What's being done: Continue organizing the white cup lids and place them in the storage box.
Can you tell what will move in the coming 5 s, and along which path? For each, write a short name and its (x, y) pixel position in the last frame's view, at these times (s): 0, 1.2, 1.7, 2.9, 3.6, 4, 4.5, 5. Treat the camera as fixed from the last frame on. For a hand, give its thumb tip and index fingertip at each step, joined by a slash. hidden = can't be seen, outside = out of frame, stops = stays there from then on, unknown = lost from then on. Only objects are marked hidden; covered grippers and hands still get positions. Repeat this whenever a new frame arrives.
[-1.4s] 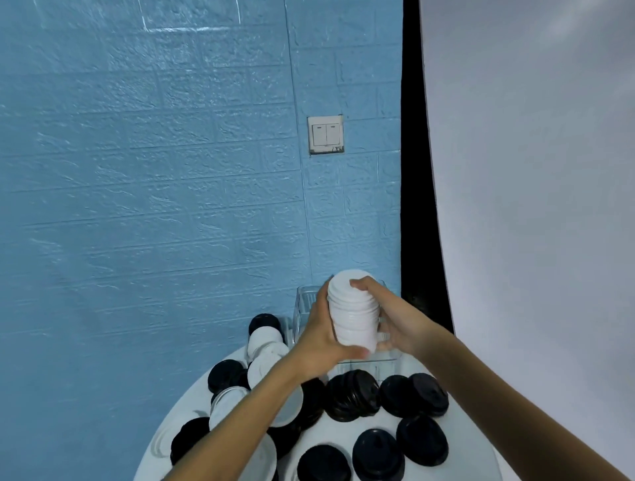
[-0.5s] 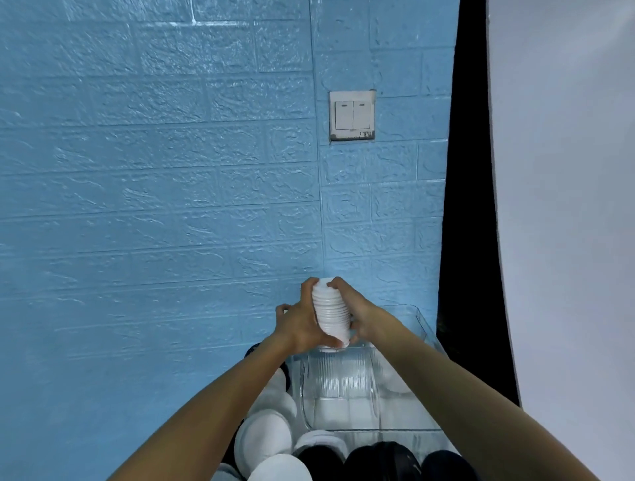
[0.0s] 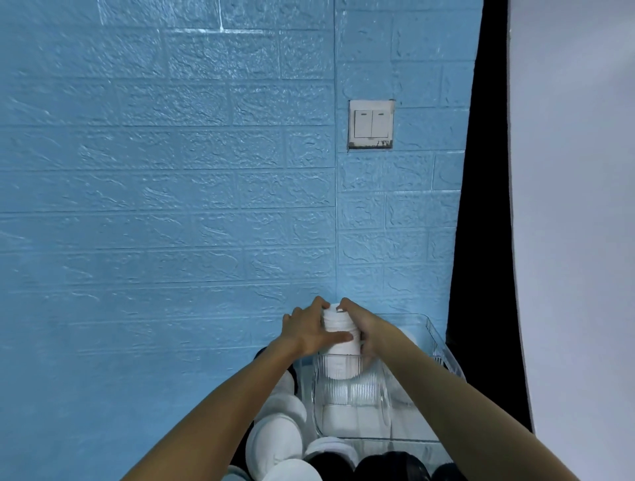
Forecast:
stack of white cup lids: (340, 340) (345, 357) (338, 378) stops
left hand: (353, 332)/(329, 305) (332, 338)/(322, 311) outside/(235, 437) outside outside outside outside outside
right hand: (335, 311)/(331, 326) (340, 314)/(349, 309) outside/(267, 447) outside outside outside outside outside

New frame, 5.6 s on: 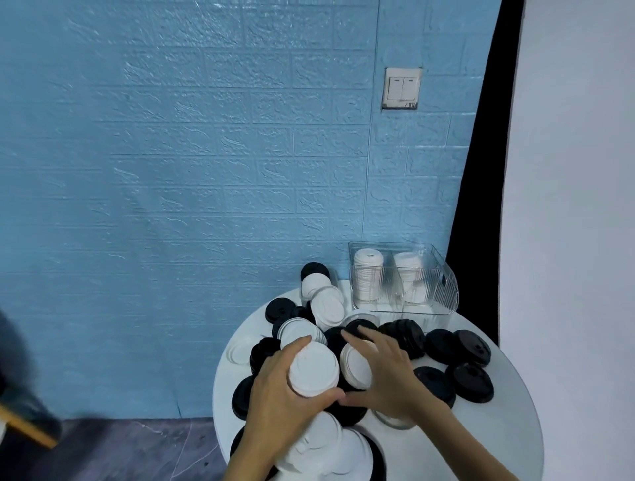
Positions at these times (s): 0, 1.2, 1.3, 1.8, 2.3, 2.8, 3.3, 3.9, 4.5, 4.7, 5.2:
tall stack of white cup lids: (314, 370) (350, 359) (349, 360) (294, 368) (267, 381) (305, 385) (277, 379) (236, 381) (282, 383) (289, 386) (292, 382)
white cup lid: (316, 439) (316, 439) (316, 439) (316, 439) (310, 436) (310, 373) hidden hidden hidden hidden hidden
white cup lid: hidden hidden hidden hidden hidden (299, 449) (299, 449) (297, 415) (283, 365) hidden hidden
left hand: (345, 400)/(313, 339) (379, 394)/(350, 330) (378, 395)/(352, 329) (313, 401)/(296, 336) (287, 414)/(267, 342) (322, 419)/(295, 339) (298, 410)/(279, 349) (263, 409)/(236, 358) (313, 416)/(260, 358) (313, 418)/(292, 354) (311, 415)/(295, 363)
right hand: (339, 399)/(343, 329) (364, 327)/(319, 337) (370, 329)/(320, 340) outside/(325, 392) (299, 466)/(299, 404) (285, 404)/(289, 352) (274, 404)/(292, 334) (273, 461)/(273, 374) (271, 391)/(284, 347) (275, 397)/(282, 345) outside/(322, 413)

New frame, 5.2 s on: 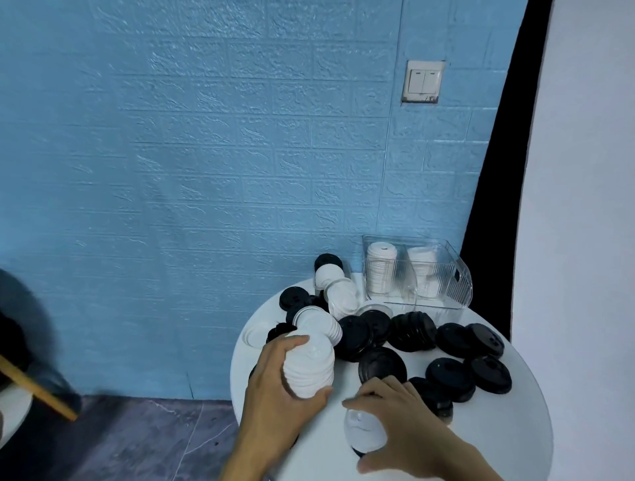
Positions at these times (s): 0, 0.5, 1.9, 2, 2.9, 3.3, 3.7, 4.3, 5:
tall stack of white cup lids: (309, 364) (330, 372) (275, 359) (279, 359) (323, 354) (319, 355) (313, 351) (311, 350) (333, 349)
white cup lid: (365, 429) (340, 355) hidden hidden hidden hidden hidden hidden hidden
small bunch of white cup lids: (319, 324) (319, 324) (327, 339) (331, 332) (326, 334) hidden hidden hidden hidden
left hand: (326, 396)/(312, 345) (351, 408)/(327, 347) (299, 395)/(280, 336) (304, 395)/(284, 335) (350, 393)/(320, 317) (344, 401)/(322, 330) (341, 394)/(320, 329) (341, 391)/(313, 323) (359, 373)/(308, 300)
right hand: (352, 463)/(335, 395) (320, 387)/(324, 332) (317, 364)/(317, 321) (318, 354)/(324, 317) (306, 362)/(308, 313) (375, 298)/(375, 291) (368, 306)/(377, 303) (360, 314)/(375, 303) (325, 339)/(324, 321)

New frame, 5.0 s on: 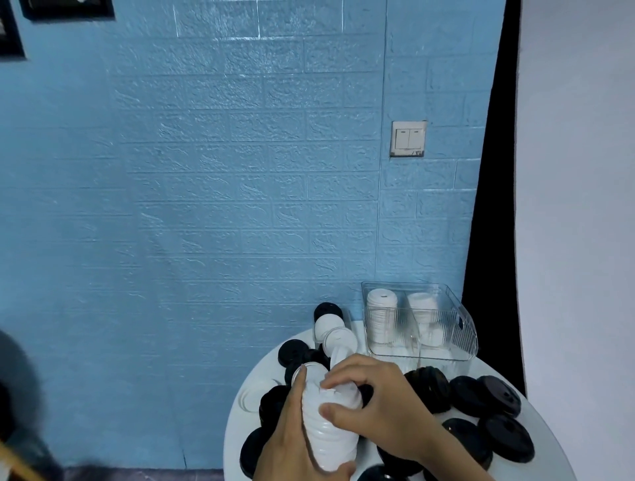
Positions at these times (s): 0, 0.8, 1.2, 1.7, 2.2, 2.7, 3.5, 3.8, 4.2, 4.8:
tall stack of white cup lids: (330, 422) (296, 414) (293, 413) (295, 411) (317, 410) (327, 411) (358, 411) (387, 392) (413, 309) (426, 273)
few nested white cup lids: (340, 346) (340, 346) (336, 345) (336, 346) (331, 365) (331, 382) hidden hidden hidden hidden
left hand: (360, 449)/(303, 364) (328, 467)/(298, 392) (328, 447)/(296, 386) (337, 465)/(302, 388) (336, 413)/(324, 381) (359, 430)/(306, 356) (389, 468)/(341, 378) (411, 451)/(378, 359) (434, 347)/(409, 283) (443, 294)/(420, 254)
right hand: (322, 410)/(320, 387) (332, 355)/(353, 336) (327, 361)/(340, 340) (346, 362)/(347, 330) (344, 401)/(314, 363) (349, 408)/(319, 367) (367, 393)/(359, 354) (401, 376)/(388, 350) (428, 282)/(416, 279) (433, 251)/(426, 258)

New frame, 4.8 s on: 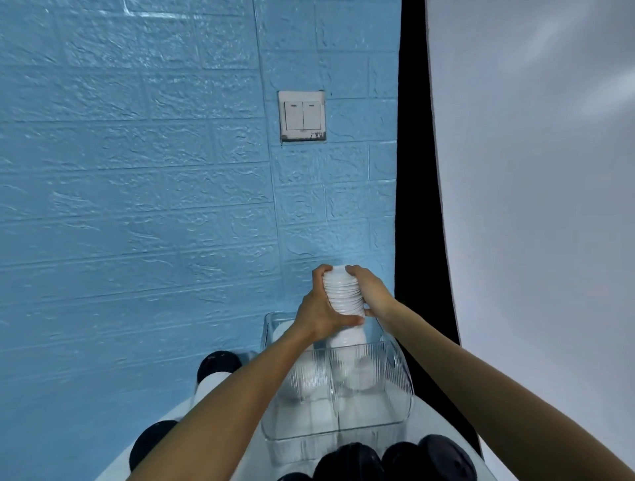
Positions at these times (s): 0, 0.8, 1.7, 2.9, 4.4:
tall stack of white cup lids: (343, 296) (345, 314) (354, 314) (356, 313) (344, 325)
left hand: (366, 323)/(334, 270) (353, 340)/(332, 284) (365, 331)/(343, 282) (367, 327)/(331, 269) outside
right hand: (349, 266)/(343, 274) (350, 283)/(346, 293) (357, 282)/(364, 278) (363, 262)/(364, 276) outside/(148, 479)

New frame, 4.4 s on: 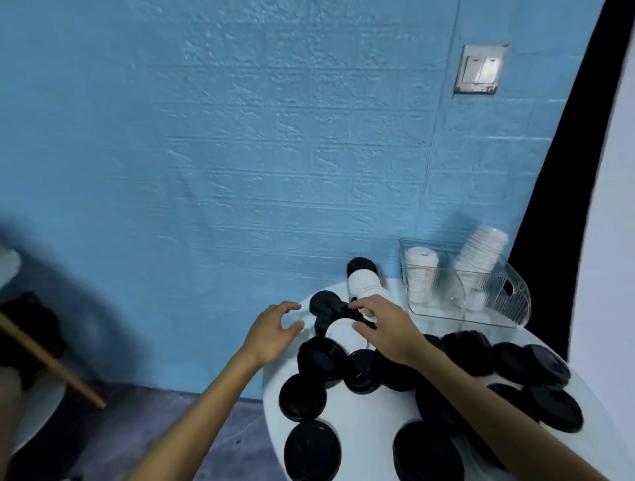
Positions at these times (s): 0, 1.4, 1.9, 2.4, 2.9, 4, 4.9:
short stack of white cup lids: hidden (366, 305) (352, 318) (334, 314) (346, 307) (357, 311) (323, 303)
white cup lid: (373, 297) (373, 297) (373, 297) (372, 305) (352, 302) hidden hidden
left hand: (302, 325)/(301, 308) (368, 311)/(376, 294) (376, 330)/(370, 305) (358, 330)/(346, 302) (371, 321)/(340, 276) (391, 343)/(368, 289) (349, 324)/(329, 285)
right hand: (353, 323)/(349, 306) (384, 314)/(383, 307) (368, 327)/(372, 312) (379, 293)/(374, 283) (369, 308)/(353, 295) (356, 321)/(339, 305) (363, 290)/(356, 264)

